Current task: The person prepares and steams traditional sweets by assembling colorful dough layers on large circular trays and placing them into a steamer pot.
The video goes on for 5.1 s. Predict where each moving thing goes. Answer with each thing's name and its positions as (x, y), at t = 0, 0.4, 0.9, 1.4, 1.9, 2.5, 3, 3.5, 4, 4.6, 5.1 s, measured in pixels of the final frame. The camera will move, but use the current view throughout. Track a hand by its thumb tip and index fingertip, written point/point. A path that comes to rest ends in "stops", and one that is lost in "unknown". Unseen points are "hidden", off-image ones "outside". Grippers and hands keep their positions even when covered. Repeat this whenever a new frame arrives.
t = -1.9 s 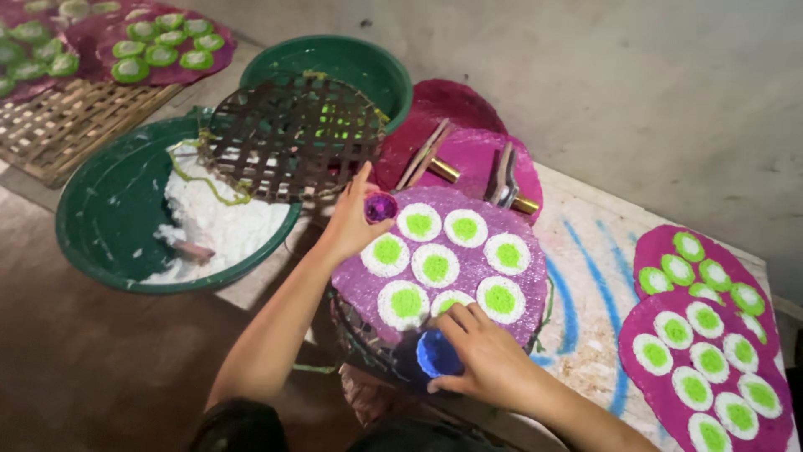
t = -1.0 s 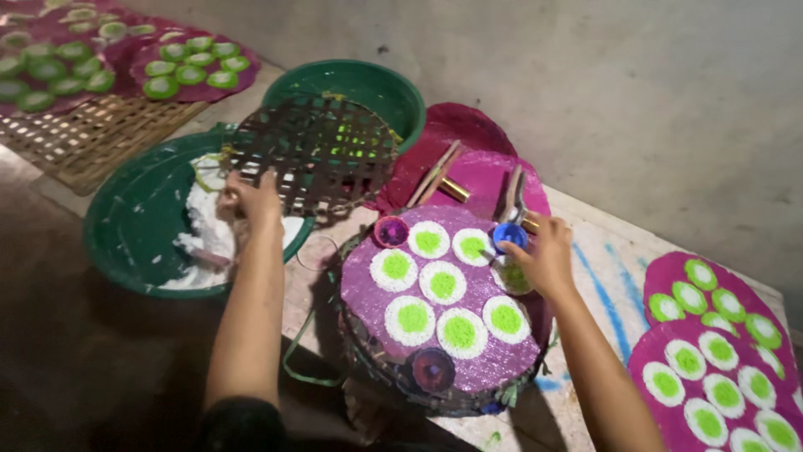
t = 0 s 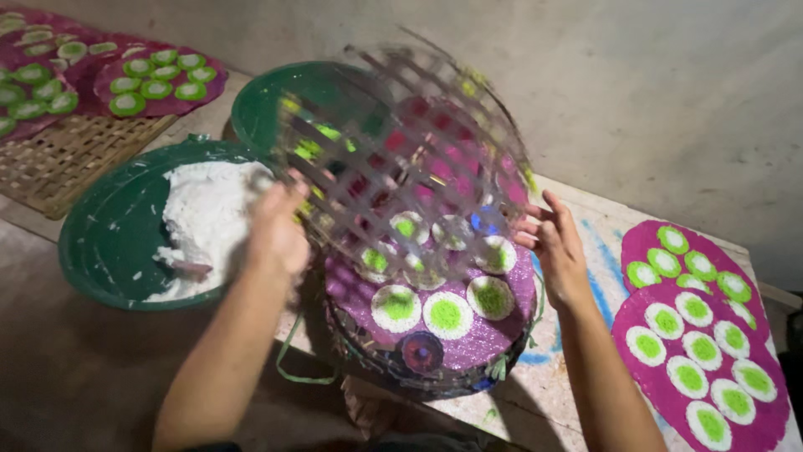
dark woven bamboo lattice rack: (404, 163) (438, 279) (429, 285) (385, 272) (385, 272) (385, 272) (385, 272) (385, 272) (385, 272) (385, 272) hidden
pink mat with green-rimmed sweets: (684, 261) (684, 261) (684, 261) (684, 261) (684, 261) (684, 261) (684, 261) (693, 288) (715, 261) (477, 214) (437, 260)
pink mat with white-rimmed sweets: (700, 364) (700, 364) (700, 364) (700, 364) (699, 362) (723, 383) (676, 385) stops
left hand: (301, 196)/(298, 188) (348, 286)/(346, 276) (335, 289)/(318, 275) (540, 393)/(546, 379) (614, 332)/(602, 313) (662, 337)/(654, 333) (629, 295)/(623, 283) (648, 245)/(630, 243) (683, 194)/(671, 188) (382, 163)/(372, 148) (344, 275)/(324, 245)
right hand: (543, 226)/(541, 199) (537, 292)/(543, 271) (526, 303)/(544, 277) (724, 373)/(734, 361) (795, 367)/outside outside (769, 331)/(775, 334) (800, 316)/(797, 317) outside (584, 163)/(575, 164) (533, 222)/(532, 215)

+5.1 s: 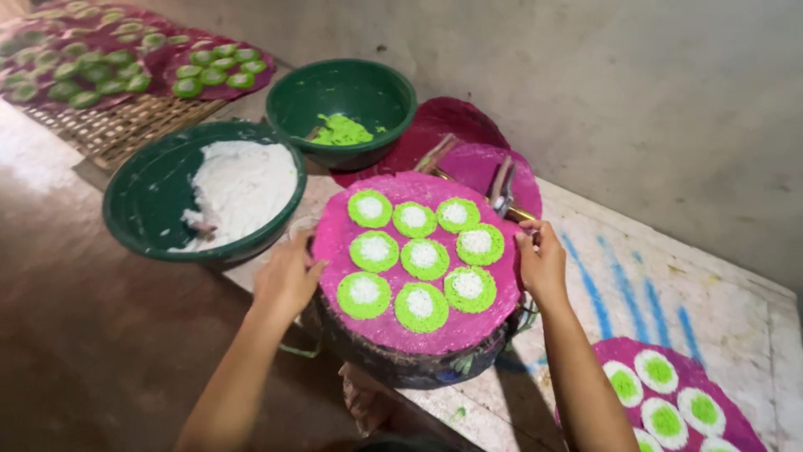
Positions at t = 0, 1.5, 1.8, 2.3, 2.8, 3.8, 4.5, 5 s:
pink mat with white-rimmed sweets: (662, 408) (694, 408) (530, 265) (420, 258) (413, 276) (487, 274) outside outside
stack of bamboo steamer trays with string handles: (417, 358) (417, 358) (417, 358) (417, 358) (417, 358) (520, 437) outside outside
left hand: (324, 258)/(310, 228) (616, 335)/(608, 328) (421, 220)/(414, 215) (322, 229)/(316, 227) (293, 335)/(270, 313) (414, 178)/(430, 132) outside outside
right hand: (523, 235)/(524, 228) outside (671, 228)/(671, 222) (508, 213)/(511, 213) (532, 300)/(545, 311) (675, 295)/(664, 295) unknown

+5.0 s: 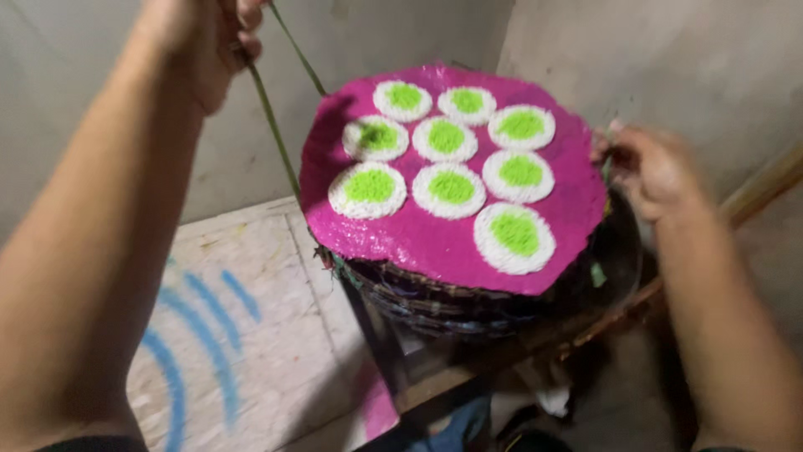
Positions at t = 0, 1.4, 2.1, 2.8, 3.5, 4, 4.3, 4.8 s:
pink mat with white-rimmed sweets: (449, 176) (492, 137) (492, 137) hidden hidden hidden hidden hidden
stack of bamboo steamer trays with string handles: (445, 304) (535, 200) (535, 200) hidden hidden hidden hidden hidden
large metal pot lid: (587, 173) (587, 173) (636, 137) (480, 172) (470, 191) (472, 188) (453, 173) hidden
left hand: outside (205, 217)/(204, 215) (314, 286)/(306, 275) (414, 262)/(370, 269) (415, 261)/(373, 266) (408, 276)/(371, 273) (338, 387)/(327, 376) outside
right hand: (617, 126)/(603, 137) (656, 154)/(649, 139) (665, 118)/(655, 111) (458, 130)/(444, 118) (454, 143)/(442, 132) (463, 143)/(441, 109) (434, 259)/(414, 226) outside

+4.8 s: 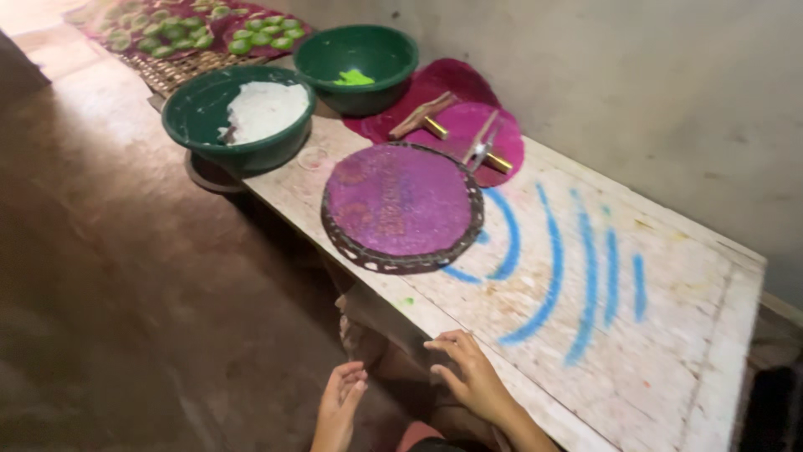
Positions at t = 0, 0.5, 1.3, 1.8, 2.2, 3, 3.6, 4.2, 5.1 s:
thin white ring mold: (322, 156) (322, 156) (318, 157) (314, 159) hidden hidden (308, 164) stops
wooden dough press with brass nozzle and white plunger: (483, 147) (483, 147) (484, 153) (485, 82) (252, 128) (135, 100) (169, 84) stops
flat wooden dough spatula: (230, 133) (230, 133) (230, 133) (230, 133) (230, 133) (230, 133) (230, 133) (246, 121) (228, 141)
left hand: (361, 384)/(359, 367) (329, 271)/(328, 259) (310, 181)/(313, 180) (314, 166)/(326, 153) (264, 153)/(285, 133) (172, 132)/(194, 133) (182, 110)/(189, 105) (193, 106)/(187, 90) (193, 100)/(189, 87)
right hand: (439, 370)/(432, 346) (431, 257)/(429, 242) (469, 161)/(498, 171) (463, 113)/(493, 103) (296, 153)/(309, 136) (161, 72)/(177, 109) (229, 115)/(236, 92) (243, 132)/(245, 129) (233, 150)/(227, 152)

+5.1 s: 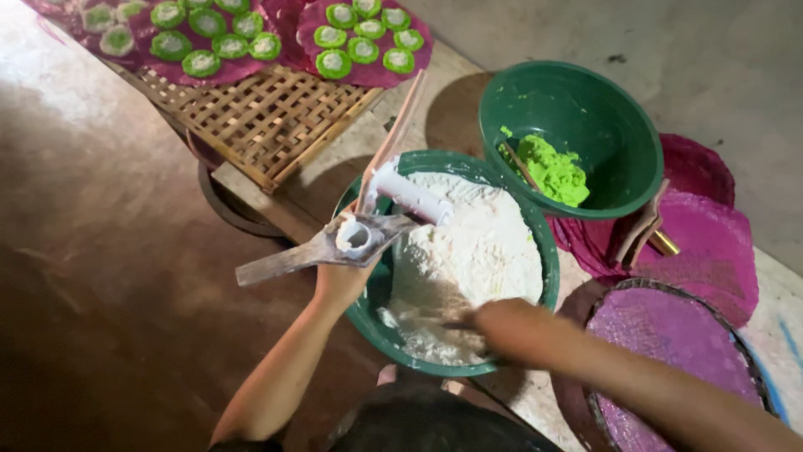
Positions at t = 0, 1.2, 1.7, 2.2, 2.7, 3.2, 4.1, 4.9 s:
wooden dough press with brass nozzle and white plunger: (364, 220) (406, 181) (410, 175) (427, 231) (434, 235) (427, 215) (408, 168) (371, 154)
flat wooden dough spatula: (467, 323) (453, 266) (478, 266) (542, 283) (567, 261) (535, 272) (455, 280) (530, 285)
left hand: (389, 239)/(371, 207) (413, 204)/(398, 170) (402, 203)/(404, 156) (421, 266)/(427, 234) (425, 247)/(442, 232) (421, 249)/(424, 206) (411, 199)/(404, 159) (385, 188)/(344, 133)
right hand: (488, 348)/(450, 327) (464, 296)/(457, 251) (490, 293)/(477, 253) (475, 284)/(464, 261) (494, 259)/(486, 242) (492, 276)/(485, 266) (452, 287)/(454, 262) (542, 315)/(517, 278)

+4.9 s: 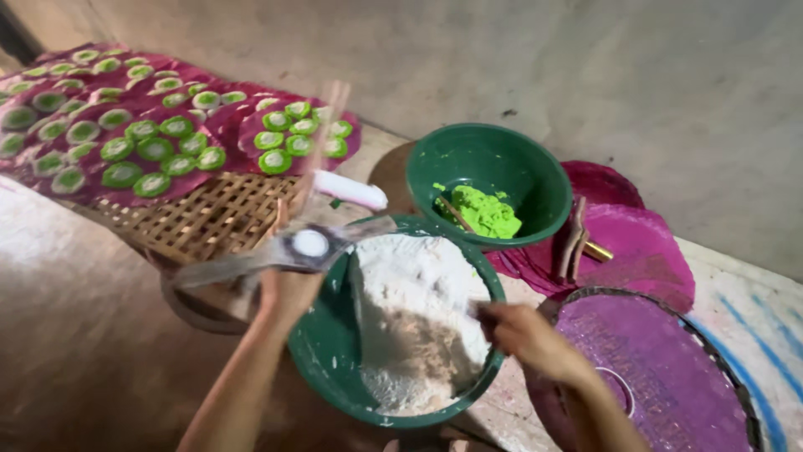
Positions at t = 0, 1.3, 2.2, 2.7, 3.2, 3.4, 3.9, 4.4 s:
thin white ring mold: (611, 393) (611, 393) (611, 393) (611, 393) (611, 393) (611, 393) (620, 396) (619, 358)
wooden dough press with brass nozzle and white plunger: (314, 226) (717, 379) (651, 371) (662, 368) (650, 377) (687, 388) outside outside
flat wooden dough spatula: (479, 311) (430, 382) stops
round woven tray with purple liner: (652, 377) (652, 377) (652, 377) (652, 377) (652, 377) (652, 377) (652, 377) (664, 400)
left hand: (332, 252)/(288, 213) (704, 411)/(695, 368) (553, 303)/(570, 302) (576, 300)/(590, 303) (566, 305)/(584, 310) (594, 309)/(630, 316) (628, 423)/(629, 350) (581, 372)/(582, 329)
right hand: (492, 334)/(465, 307) outside/(755, 390) (705, 393)/(694, 439) (716, 392)/(732, 442) (699, 404)/outside (751, 421)/outside outside outside

